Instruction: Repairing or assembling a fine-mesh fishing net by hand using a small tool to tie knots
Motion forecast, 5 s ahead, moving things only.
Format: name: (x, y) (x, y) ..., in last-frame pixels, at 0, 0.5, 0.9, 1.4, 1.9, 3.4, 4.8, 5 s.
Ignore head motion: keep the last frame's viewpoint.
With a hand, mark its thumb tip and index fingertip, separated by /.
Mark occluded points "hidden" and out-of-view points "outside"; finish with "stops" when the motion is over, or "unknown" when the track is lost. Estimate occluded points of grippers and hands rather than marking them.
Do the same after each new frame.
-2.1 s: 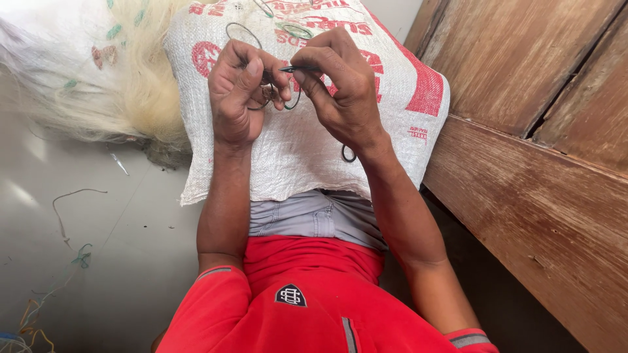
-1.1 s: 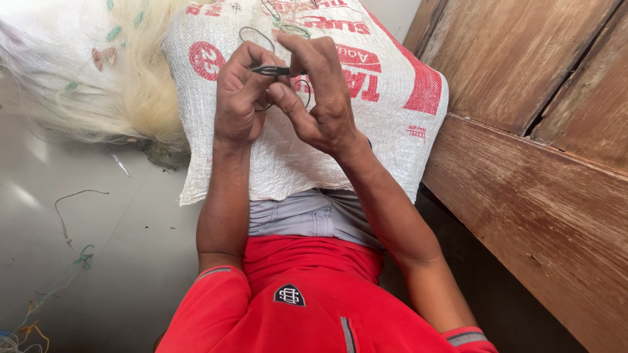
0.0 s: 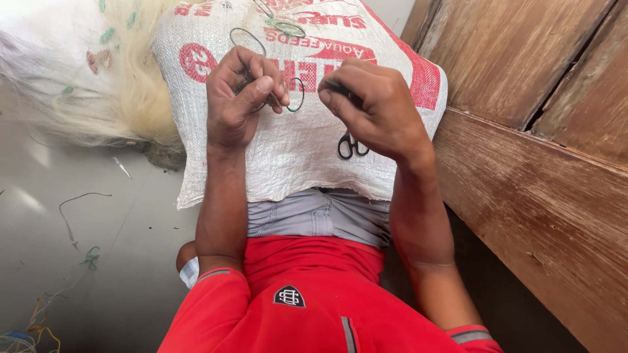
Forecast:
black netting needle: (339, 89) (362, 151) (353, 168) (337, 112) (302, 100) hidden (353, 58) (327, 77)
bunch of wire rings with net line: (263, 77) (268, 79) (278, 94) (271, 93) (269, 91) (257, 88) (254, 83) (261, 84)
left hand: (269, 82)/(259, 77) (268, 85)/(258, 80) (286, 108)/(280, 104) (269, 93)/(262, 83) (264, 89)/(261, 81) (266, 99)/(246, 86) (273, 93)/(259, 88) (274, 93)/(261, 85)
right hand: (322, 97)/(325, 98) (342, 151)/(333, 148) (336, 166)/(330, 165) (325, 117)/(316, 102) (309, 108)/(304, 84) unknown

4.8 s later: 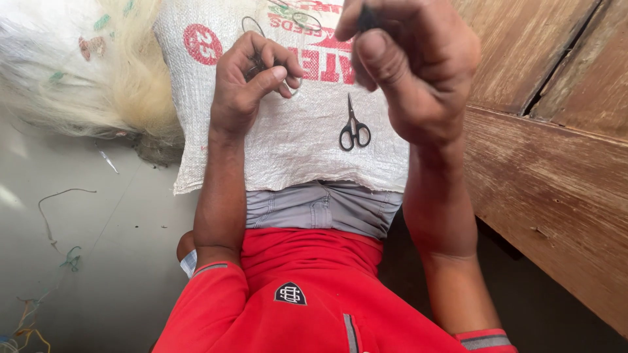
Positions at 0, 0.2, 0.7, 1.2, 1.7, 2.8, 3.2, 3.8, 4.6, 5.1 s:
black netting needle: (371, 22) (337, 56) (350, 30) (352, 50) (349, 16) (353, 31) (293, 114) (320, 65) (285, 74) (301, 67)
left hand: (281, 75)/(267, 68) (282, 74)/(269, 66) (290, 78)/(270, 65) (296, 76)/(266, 60) (294, 75)/(262, 61) (281, 72)/(267, 61) (281, 74)/(265, 63) (283, 64)/(263, 61) (277, 69)/(261, 62) (275, 64)/(256, 61)
right hand: (356, 47)/(347, 18) (330, 71)/(338, 59) (337, 49)/(325, 50) (337, 69)/(326, 70) (331, 29)/(321, 32) (325, 50)/(315, 48) (281, 105)/(274, 85) (328, 66)/(317, 56) (286, 78)/(281, 62) (311, 128)/(313, 127)

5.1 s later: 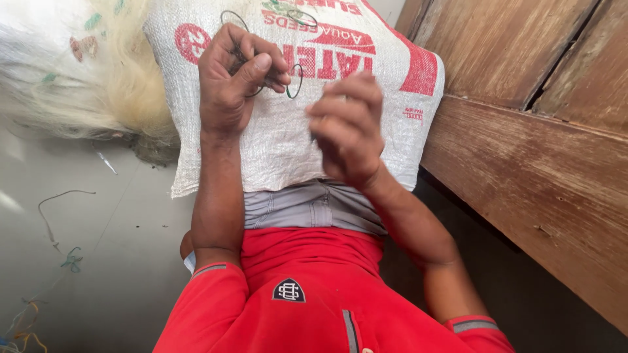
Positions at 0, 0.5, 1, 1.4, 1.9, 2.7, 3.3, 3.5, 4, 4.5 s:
black netting needle: (294, 64) (308, 56) (305, 60) (300, 67) (299, 69) (281, 89) (257, 115) (278, 185) (325, 99) (329, 99)
left hand: (267, 61)/(247, 59) (265, 60)/(248, 58) (269, 63)/(251, 58) (272, 64)/(253, 59) (271, 72)/(253, 62) (281, 72)/(260, 61) (276, 67)/(254, 59) (274, 70)/(255, 61) (287, 82)/(261, 60) (296, 84)/(258, 65)
right hand: (306, 127)/(307, 126) (305, 57)/(297, 51) (304, 62)/(293, 58) (300, 64)/(297, 65) (283, 88)/(261, 79) (287, 62)/(277, 62) (248, 124)/(240, 129) (274, 172)/(271, 167) (305, 107)/(303, 94) (311, 110)/(307, 99)

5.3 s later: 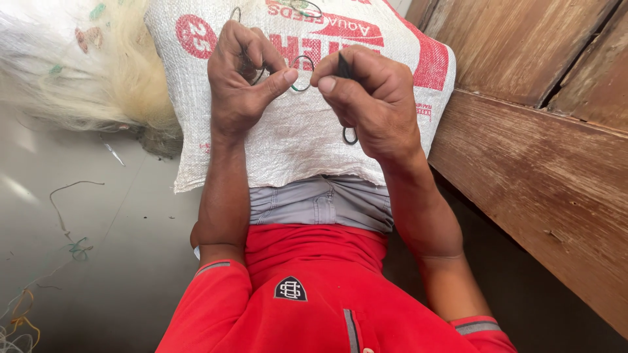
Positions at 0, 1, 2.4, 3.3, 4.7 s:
black netting needle: (344, 69) (425, 167) (393, 192) hidden hidden
bunch of wire rings with net line: (263, 61) (268, 59) (273, 49) (280, 43) (278, 36)
left hand: (295, 75)/(254, 63) (271, 72)/(250, 67) (264, 34)/(247, 32) (268, 20)/(253, 26) (282, 42)/(263, 44)
right hand: (325, 86)/(317, 80) (427, 184)/(429, 171) (398, 202)/(387, 174) (379, 185)/(366, 172) (387, 183)/(387, 196)

